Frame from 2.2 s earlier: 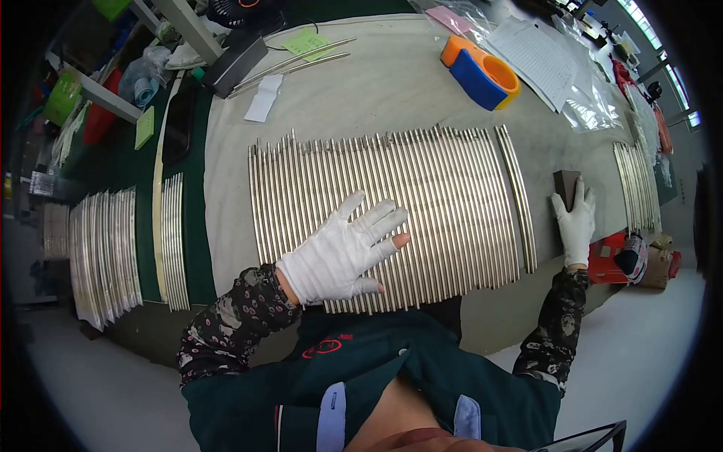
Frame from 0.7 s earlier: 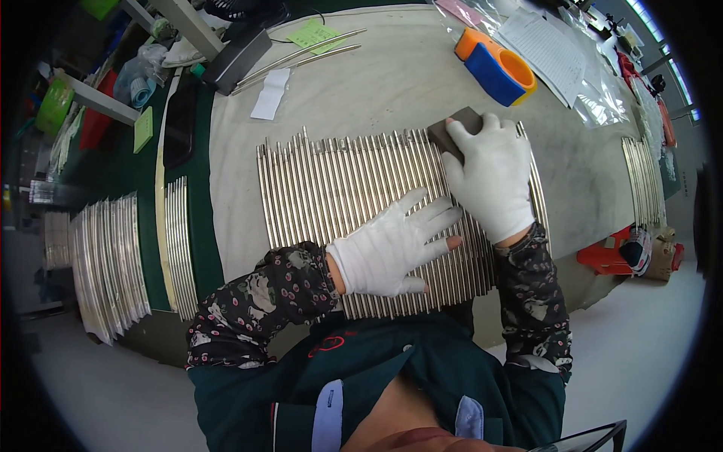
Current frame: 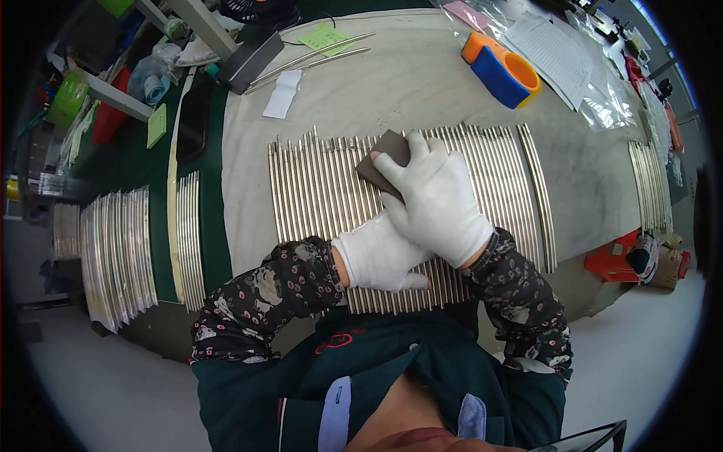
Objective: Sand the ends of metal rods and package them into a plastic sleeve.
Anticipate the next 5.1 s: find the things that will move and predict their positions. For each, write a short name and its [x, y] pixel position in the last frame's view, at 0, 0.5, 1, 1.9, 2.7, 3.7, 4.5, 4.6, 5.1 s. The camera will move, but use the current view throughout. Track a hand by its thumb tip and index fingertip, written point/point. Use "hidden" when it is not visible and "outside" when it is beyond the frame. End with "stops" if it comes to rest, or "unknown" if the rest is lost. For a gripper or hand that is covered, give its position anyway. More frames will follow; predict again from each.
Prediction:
dark sanding block: [385, 162] [598, 165] [595, 170] stops
clear plastic sleeve: hidden hidden [598, 106] [610, 107] [503, 132] [508, 193] stops
bundle of metal rods: [352, 217] [352, 217] [352, 217] [352, 217] [352, 217] [360, 220] [372, 237] stops
left hand: [425, 283]/[445, 239] [417, 290]/[444, 246] [414, 284]/[439, 242] [408, 290]/[437, 247] [294, 191]/[292, 154] [327, 163]/[320, 130] [351, 164]/[341, 133] [348, 167]/[337, 135] [348, 182]/[355, 141]
right hand: [391, 189]/[383, 153] [584, 163]/[601, 157] [585, 118]/[589, 108] [630, 119]/[630, 116] [554, 175]/[558, 168] [351, 172]/[365, 126] [445, 274]/[452, 235] [469, 302]/[471, 294] [461, 288]/[430, 302]

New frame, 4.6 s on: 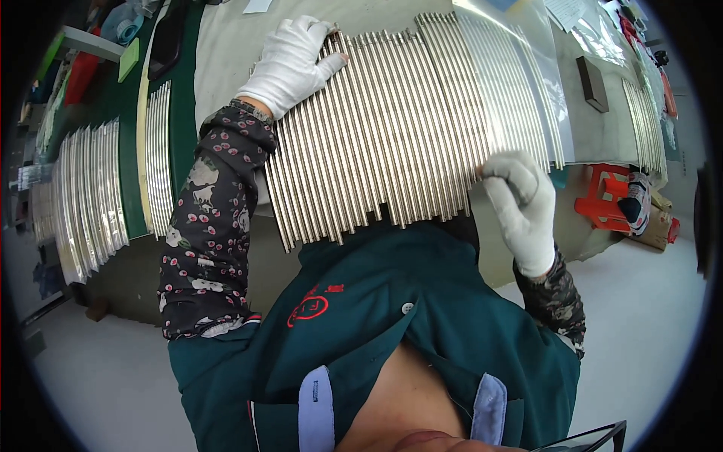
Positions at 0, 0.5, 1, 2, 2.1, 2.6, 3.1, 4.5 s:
bundle of metal rods: [368, 133] [370, 131] [350, 145] outside outside outside outside outside
single metal rod: hidden hidden hidden hidden hidden hidden [428, 14] [439, 96]
left hand: [341, 54]/[330, 26] [343, 58]/[351, 17] [305, 203]/[360, 181] [378, 25]/outside [376, 26]/outside outside outside outside
right hand: [488, 183]/[489, 175] [473, 177]/[438, 199] [404, 234]/[368, 222] outside outside outside outside [493, 152]/[488, 136]

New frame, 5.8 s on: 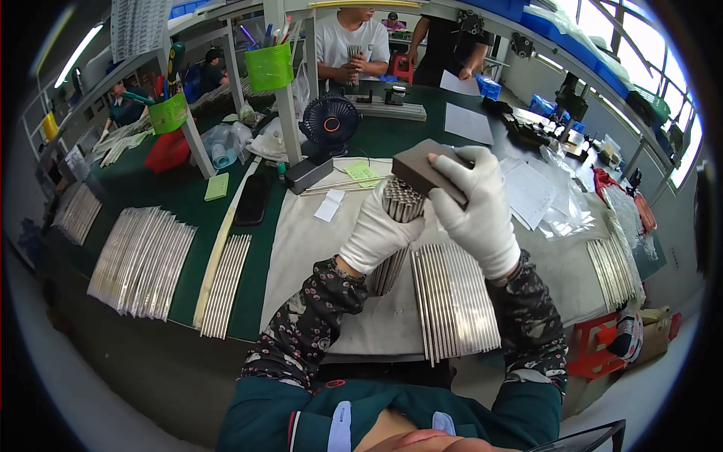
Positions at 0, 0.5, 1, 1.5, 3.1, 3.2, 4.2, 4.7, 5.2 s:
dark sanding block: [430, 172] [408, 196] [396, 198] [423, 171] [398, 198] [414, 173] [417, 173] [391, 206] [428, 199]
bundle of metal rods: [395, 229] [387, 275] [386, 274] [400, 231] [385, 274] [395, 231] [399, 233] [382, 277] [395, 229]
left hand: [430, 218]/[422, 183] [437, 219]/[427, 182] [424, 219]/[417, 184] [437, 223]/[425, 183] [421, 220]/[416, 180] [420, 217]/[415, 176] [430, 231]/[422, 187] [426, 230]/[415, 188] [419, 225]/[411, 197]
right hand: [428, 214]/[427, 176] [428, 213]/[428, 173] [416, 218]/[412, 178] [424, 216]/[421, 173] [425, 224]/[416, 182] [423, 225]/[413, 183] [431, 202]/[426, 163] [413, 240]/[397, 196] [421, 211]/[430, 188]

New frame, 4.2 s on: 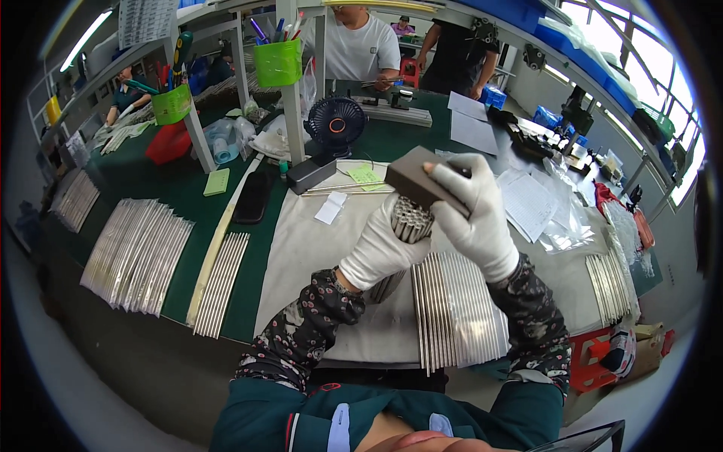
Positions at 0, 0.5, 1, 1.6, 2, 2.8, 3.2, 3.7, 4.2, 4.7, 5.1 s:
dark sanding block: [426, 180] [398, 213] [432, 204] [434, 217] [435, 227] stops
bundle of metal rods: [403, 240] [384, 284] [399, 235] [412, 235] [406, 326] [308, 393] [312, 396] [314, 398] [313, 399] [312, 400] [307, 391]
left hand: [434, 239]/[428, 194] [431, 238]/[422, 194] [423, 232]/[417, 203] [404, 283]/[403, 257] [351, 364]/[368, 355] [278, 385]/[288, 386] [283, 387]/[292, 392] [287, 391]/[296, 391] [285, 391]/[295, 390] [284, 393]/[293, 393] [276, 391]/[286, 392]
right hand: [438, 210]/[436, 170] [418, 248]/[405, 203] [424, 217]/[435, 194] [396, 230]/[402, 218] [445, 272]/[445, 266] [299, 409]/[298, 386] [303, 409]/[302, 388] [305, 411]/[302, 390] [304, 412]/[302, 391] [304, 412]/[302, 391] [300, 406]/[298, 385]

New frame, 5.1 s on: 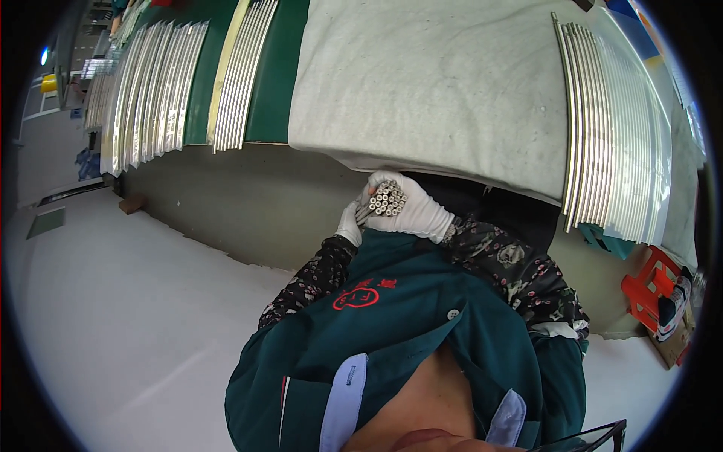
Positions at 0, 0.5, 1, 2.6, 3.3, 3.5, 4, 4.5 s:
bundle of metal rods: [384, 200] [416, 186] [561, 11] [522, 4] outside outside outside outside
left hand: [352, 198]/[363, 199] [346, 162]/[366, 159] [472, 24]/outside unknown
right hand: [368, 227]/[369, 196] [369, 252]/[378, 177] outside unknown

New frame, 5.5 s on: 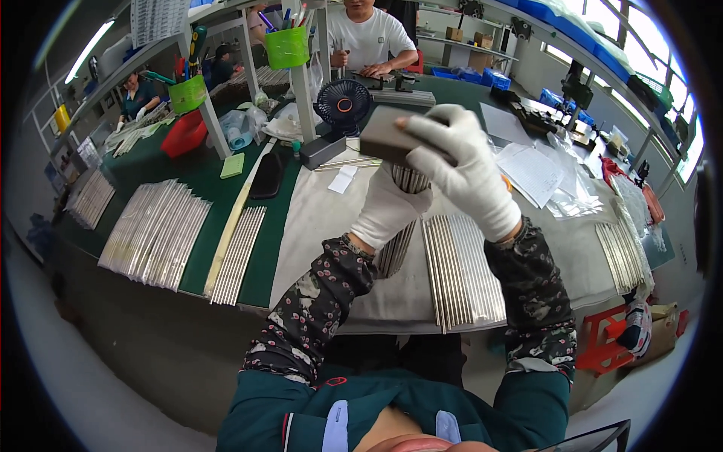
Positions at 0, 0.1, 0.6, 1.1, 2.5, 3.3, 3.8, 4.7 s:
dark sanding block: [400, 137] [432, 126] [419, 128] [415, 137] [563, 246] stops
bundle of metal rods: [402, 209] [407, 202] [404, 206] [400, 210] [405, 221] [397, 210] [397, 202] [462, 278]
left hand: [430, 186]/[417, 158] [433, 190]/[420, 161] [430, 191]/[419, 166] [429, 194]/[416, 167] [424, 237]/[414, 197] [422, 217]/[411, 180] [419, 204]/[410, 174] [434, 266]/[429, 256]
right hand: [423, 148]/[423, 122] [437, 141]/[441, 118] [436, 143]/[440, 119] [433, 149]/[433, 125] [378, 231]/[385, 199] [378, 205]/[378, 186] [376, 192]/[376, 176] [496, 267]/[470, 254]

